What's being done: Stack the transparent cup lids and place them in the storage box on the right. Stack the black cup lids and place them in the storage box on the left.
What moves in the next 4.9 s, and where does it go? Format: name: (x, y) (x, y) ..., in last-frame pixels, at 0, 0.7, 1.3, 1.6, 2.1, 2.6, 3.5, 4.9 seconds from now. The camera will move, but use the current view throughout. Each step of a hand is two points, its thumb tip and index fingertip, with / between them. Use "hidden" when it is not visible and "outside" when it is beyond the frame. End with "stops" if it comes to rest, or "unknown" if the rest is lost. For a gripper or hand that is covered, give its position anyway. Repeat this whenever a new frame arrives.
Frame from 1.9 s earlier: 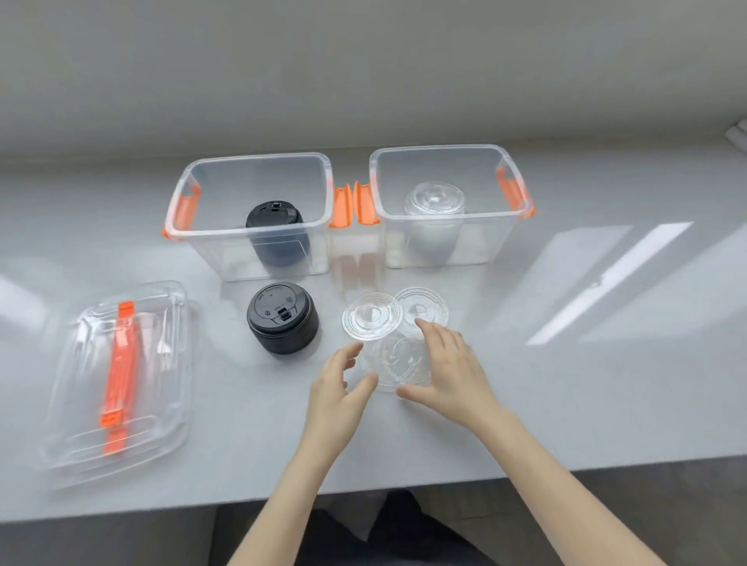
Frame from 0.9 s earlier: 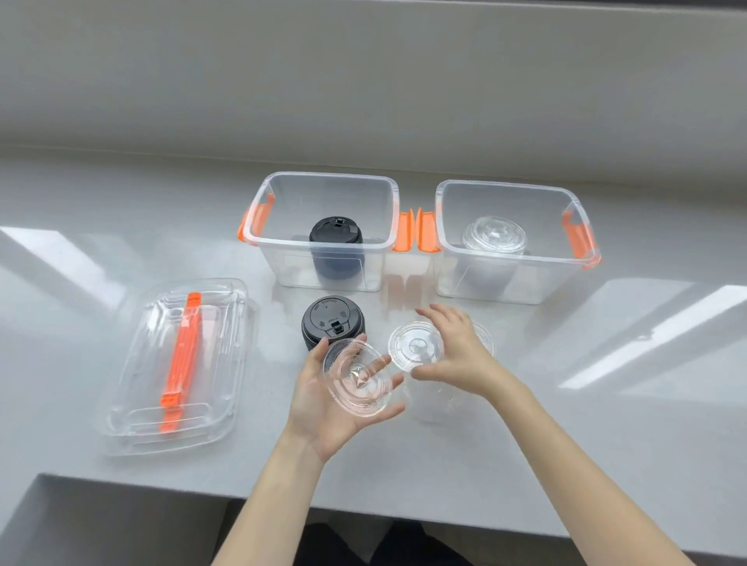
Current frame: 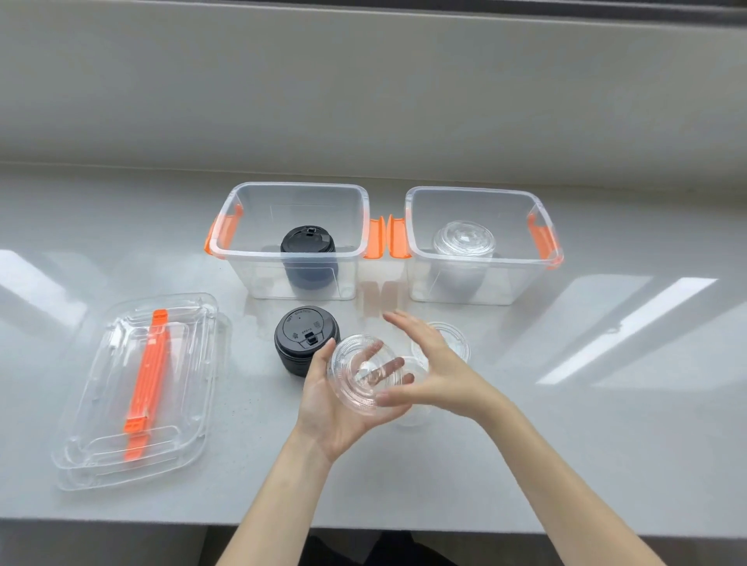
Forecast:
transparent cup lid: (364, 375) (371, 375) (366, 377) (339, 388) (387, 350) (468, 223) hidden hidden
transparent cup lid: (365, 372) (370, 373) (364, 375) (339, 385) (386, 348) (460, 228) hidden hidden
transparent cup lid: (441, 345) (455, 324) (366, 374) (339, 385) (388, 348) (465, 224) hidden hidden
transparent cup lid: (410, 401) (410, 401) (410, 401) (406, 390) (406, 352) (469, 219) (469, 232) (464, 235)
left hand: (346, 337)/(390, 343) (349, 340)/(389, 347) (343, 341)/(383, 347) (314, 351)/(354, 359) (359, 319)/(402, 323) (437, 194)/(477, 206) (442, 221)/(448, 223) (284, 323)/(291, 328)
right hand: (376, 397)/(380, 312) (447, 354)/(453, 289) (393, 418)/(388, 322) (403, 427)/(406, 349) (396, 390)/(391, 305) (495, 230)/(485, 224) (492, 226)/(491, 220) (319, 315)/(334, 313)

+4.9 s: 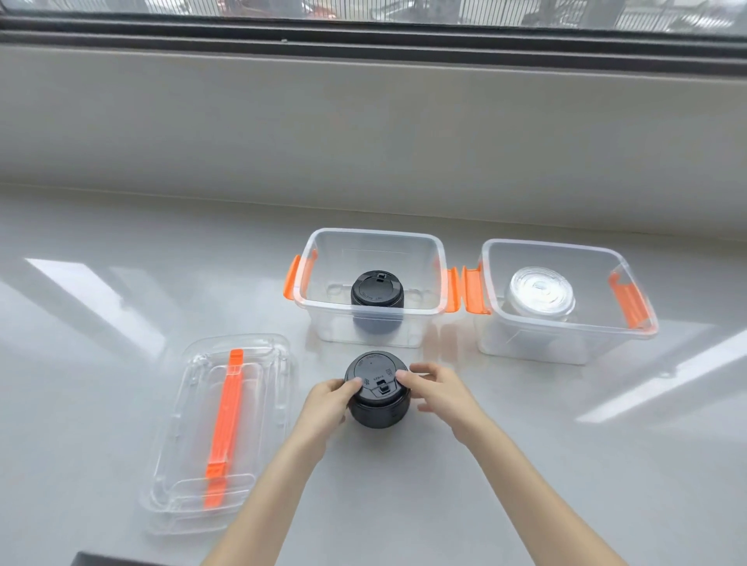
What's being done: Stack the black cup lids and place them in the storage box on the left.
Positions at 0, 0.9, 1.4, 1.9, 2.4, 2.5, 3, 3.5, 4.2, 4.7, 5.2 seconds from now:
stack of black cup lids: (378, 387) (378, 264) (374, 276) stops
left hand: (361, 378)/(366, 383) (362, 247)/(367, 260) (357, 256)/(358, 268) (369, 261)/(374, 268) (366, 263)/(372, 267) (366, 263)/(370, 268) (365, 258)/(362, 263) (518, 255)/(521, 253) (551, 279)/(521, 276) stops
right hand: (396, 373)/(405, 367) (393, 247)/(396, 262) (390, 257)/(398, 272) (402, 273)/(394, 280) (403, 266)/(400, 282) (404, 256)/(404, 269) (457, 247)/(447, 244) (578, 264)/(562, 261) (564, 293)/(589, 297) (564, 292)/(584, 293) (568, 294)/(559, 298)

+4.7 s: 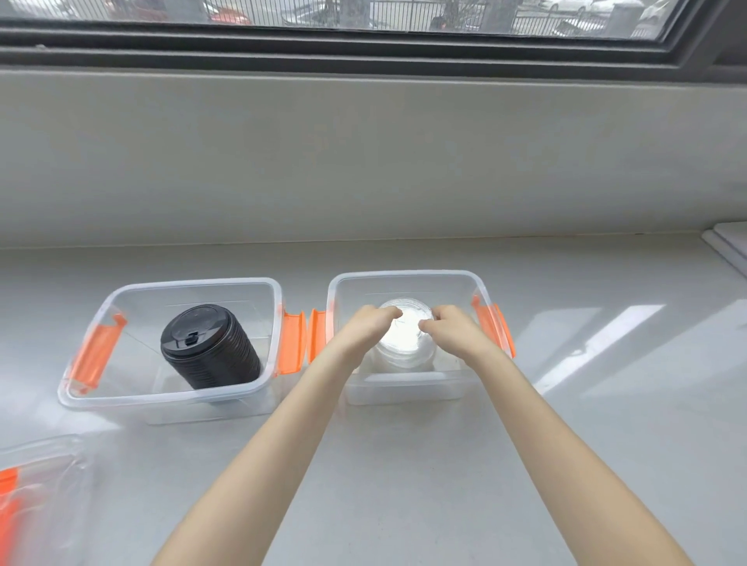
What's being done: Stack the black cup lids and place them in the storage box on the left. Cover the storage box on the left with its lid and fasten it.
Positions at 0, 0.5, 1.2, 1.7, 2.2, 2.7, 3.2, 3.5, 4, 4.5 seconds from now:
clear box lid with orange handle: (17, 511) (17, 511) (17, 511) (17, 511) (17, 511) (17, 511) outside outside (65, 307) (180, 328)
left hand: (399, 312)/(384, 314) (401, 314)/(384, 314) (402, 309)/(386, 312) (382, 298)/(381, 307) (116, 426)/(133, 391) outside outside outside outside (69, 347)/(89, 342)
right hand: (425, 325)/(439, 328) (428, 328)/(425, 329) (432, 328)/(432, 329) (417, 298)/(424, 294) (174, 400)/(171, 387) (46, 547)/(79, 521) (33, 532)/(35, 516) outside outside (152, 399)/(135, 381)

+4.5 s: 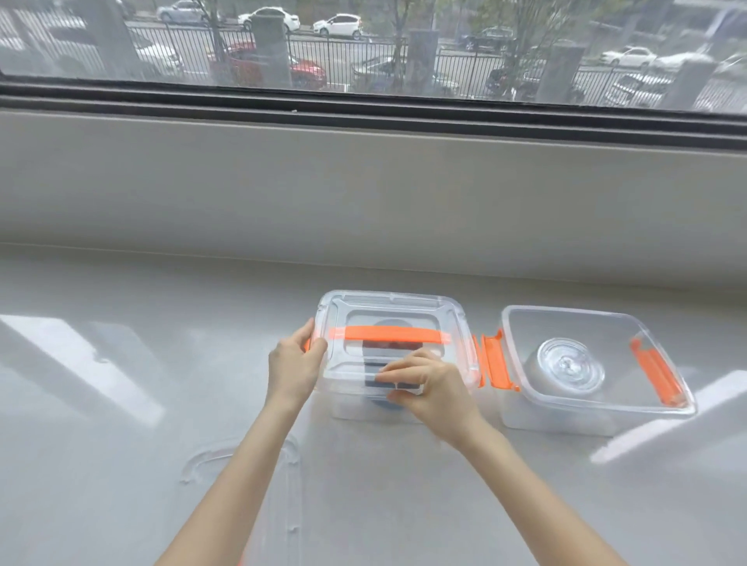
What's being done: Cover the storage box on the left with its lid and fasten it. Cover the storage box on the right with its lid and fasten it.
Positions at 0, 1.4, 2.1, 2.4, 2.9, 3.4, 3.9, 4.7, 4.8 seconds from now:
clear box lid with orange handle: (391, 337) (379, 345) stops
clear box lid with orange handle: (247, 519) (247, 519) (247, 519) (247, 519) (247, 519) (258, 526) (296, 460) (530, 318) (545, 324)
left hand: (323, 342)/(337, 339) (308, 342)/(312, 355) (306, 339)/(309, 340) (306, 340)/(308, 353) (225, 449)/(235, 426) outside/(158, 565) (180, 509)/(204, 496) (490, 299)/(515, 306) (485, 305)/(511, 298)
right hand: (389, 393)/(376, 376) (439, 352)/(464, 341) (454, 351)/(454, 335) (457, 350)/(448, 336) (372, 411)/(358, 408) (298, 524)/(303, 509) (347, 459)/(334, 439) (674, 386)/(648, 354) (662, 398)/(634, 370)

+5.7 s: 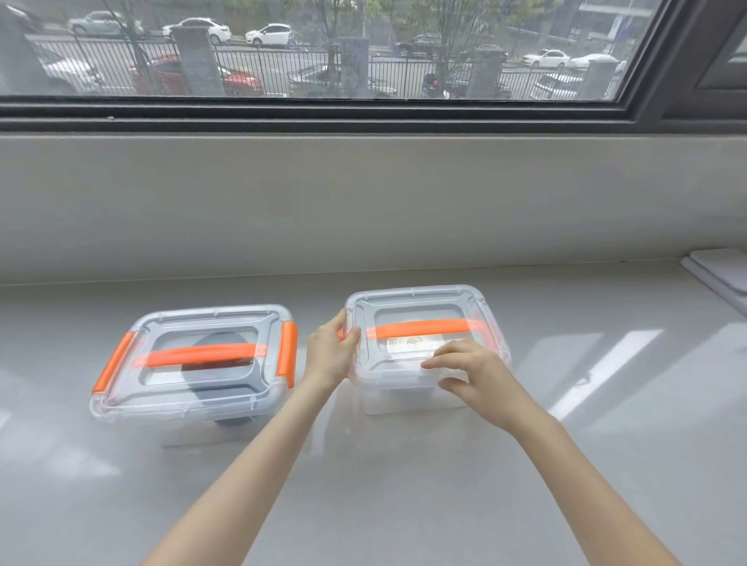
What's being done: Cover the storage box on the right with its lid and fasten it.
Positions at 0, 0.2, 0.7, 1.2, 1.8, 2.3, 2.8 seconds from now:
clear box lid with orange handle: (423, 330) (422, 331) (409, 337) stops
left hand: (354, 327)/(361, 331) (349, 331)/(348, 340) (344, 329)/(351, 323) (351, 334)/(325, 316) (339, 332)/(337, 340) (333, 335)/(335, 333) (337, 334)/(336, 319)
right hand: (440, 380)/(420, 367) (438, 381)/(418, 367) (454, 339)/(442, 334) (478, 325)/(480, 308) (475, 334)/(482, 330) (477, 332)/(481, 321) (481, 328)/(472, 311)

